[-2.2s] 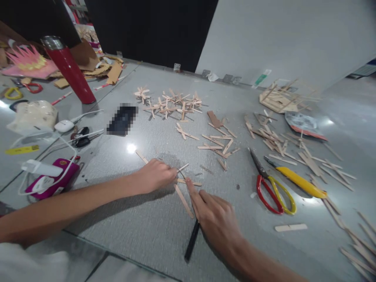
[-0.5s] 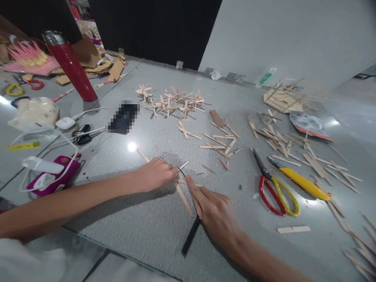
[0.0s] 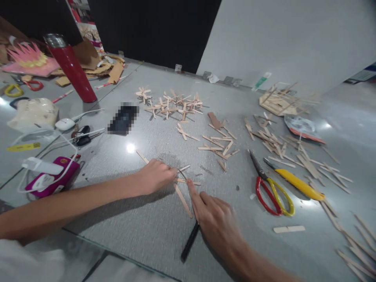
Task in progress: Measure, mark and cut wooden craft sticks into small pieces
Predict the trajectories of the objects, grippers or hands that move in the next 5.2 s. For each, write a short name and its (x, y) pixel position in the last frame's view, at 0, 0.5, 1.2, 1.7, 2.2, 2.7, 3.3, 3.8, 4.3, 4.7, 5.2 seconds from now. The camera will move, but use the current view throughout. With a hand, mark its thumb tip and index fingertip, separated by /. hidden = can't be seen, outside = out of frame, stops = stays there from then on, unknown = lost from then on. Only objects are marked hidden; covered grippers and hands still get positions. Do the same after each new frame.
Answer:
slim craft knife with black handle: (190, 184) (192, 184) (199, 190) (191, 186) (190, 187) (190, 184) (190, 184) stops
black pen: (192, 238) (201, 234) (198, 231) stops
left hand: (171, 175)/(167, 179) (174, 167)/(166, 177) (177, 168)/(171, 181) (175, 171)/(172, 177) (173, 171)/(169, 179) (174, 172)/(170, 179) (173, 174)/(171, 181) (174, 172)/(170, 179) (171, 174)/(170, 180) (173, 172)/(170, 178) (174, 173)/(170, 179)
right hand: (201, 199)/(184, 178) (194, 191)/(185, 170) (200, 198)/(193, 180) (196, 190)/(189, 177) (196, 195)/(188, 180) (192, 187)/(185, 175) (195, 188)/(187, 178) (195, 191)/(186, 177) stops

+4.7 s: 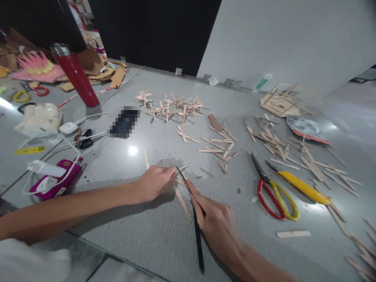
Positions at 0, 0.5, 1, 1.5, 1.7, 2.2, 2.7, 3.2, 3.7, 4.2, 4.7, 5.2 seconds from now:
slim craft knife with black handle: (190, 190) (190, 189) (192, 187) (198, 192) (198, 193) (196, 193) (196, 193) (189, 192) (189, 190) (191, 192) (190, 187) (191, 188)
right hand: (194, 195)/(186, 180) (194, 193)/(186, 178) (196, 192)/(190, 178) (203, 200)/(194, 184) (204, 202)/(195, 185) (203, 202)/(193, 185) (201, 203)/(191, 184) (199, 205)/(185, 182) (198, 198)/(185, 180) (195, 195)/(186, 180) stops

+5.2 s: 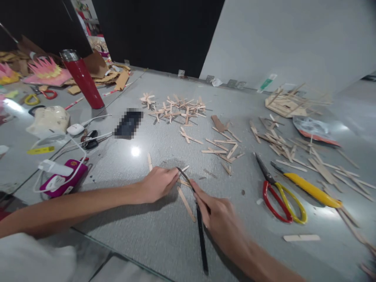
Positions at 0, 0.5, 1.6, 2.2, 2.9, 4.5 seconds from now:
slim craft knife with black handle: (194, 190) (196, 193) (203, 192) (208, 179) (212, 166) (200, 177)
marked wooden craft stick: (182, 172) (182, 173) (188, 177) (195, 199) (196, 189) (240, 165)
left hand: (177, 176)/(173, 182) (177, 176)/(173, 183) (182, 179)/(177, 190) (182, 196)/(177, 208) (183, 192)/(183, 199) (223, 167)/(213, 186)
right hand: (199, 197)/(190, 181) (201, 199)/(190, 182) (213, 201)/(201, 183) unknown

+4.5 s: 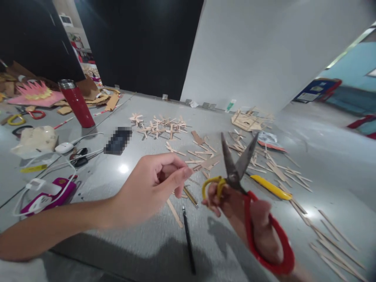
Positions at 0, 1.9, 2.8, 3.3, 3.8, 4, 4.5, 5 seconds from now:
scissors with red and yellow handles: hidden (207, 217) (207, 213) stops
marked wooden craft stick: (201, 165) (212, 205) stops
left hand: (191, 168)/(187, 183) (205, 202)/(203, 224) (202, 200)/(202, 222) stops

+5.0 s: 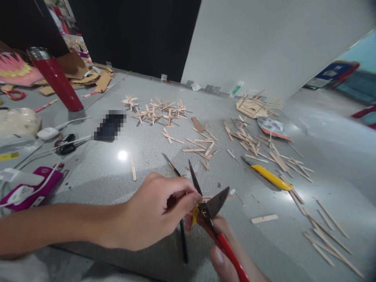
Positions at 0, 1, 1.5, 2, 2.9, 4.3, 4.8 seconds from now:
left hand: (197, 194)/(197, 216) (199, 197)/(195, 218) (200, 199)/(197, 219) (198, 199)/(195, 221) (198, 195)/(196, 221) (199, 198)/(192, 223) (199, 199)/(192, 221)
right hand: (204, 252)/(188, 206) (198, 234)/(186, 238) (198, 233)/(187, 241) (198, 232)/(188, 243) (204, 251)/(184, 223) unknown

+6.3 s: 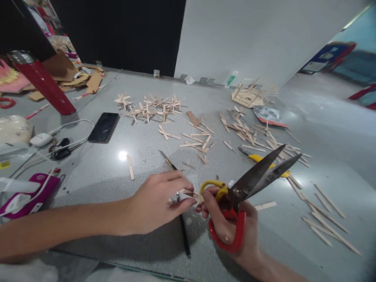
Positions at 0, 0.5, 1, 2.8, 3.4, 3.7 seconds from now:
scissors with red and yellow handles: (216, 204) (224, 201) (219, 202) (220, 202) (215, 199) (212, 197)
marked wooden craft stick: (196, 198) (193, 198) (192, 199) (186, 195) (192, 187) (200, 172)
left hand: (192, 197)/(192, 197) (185, 193)/(182, 206) (184, 202)/(182, 202) (180, 174)/(178, 183) (185, 181)/(185, 191) (183, 167)/(184, 179)

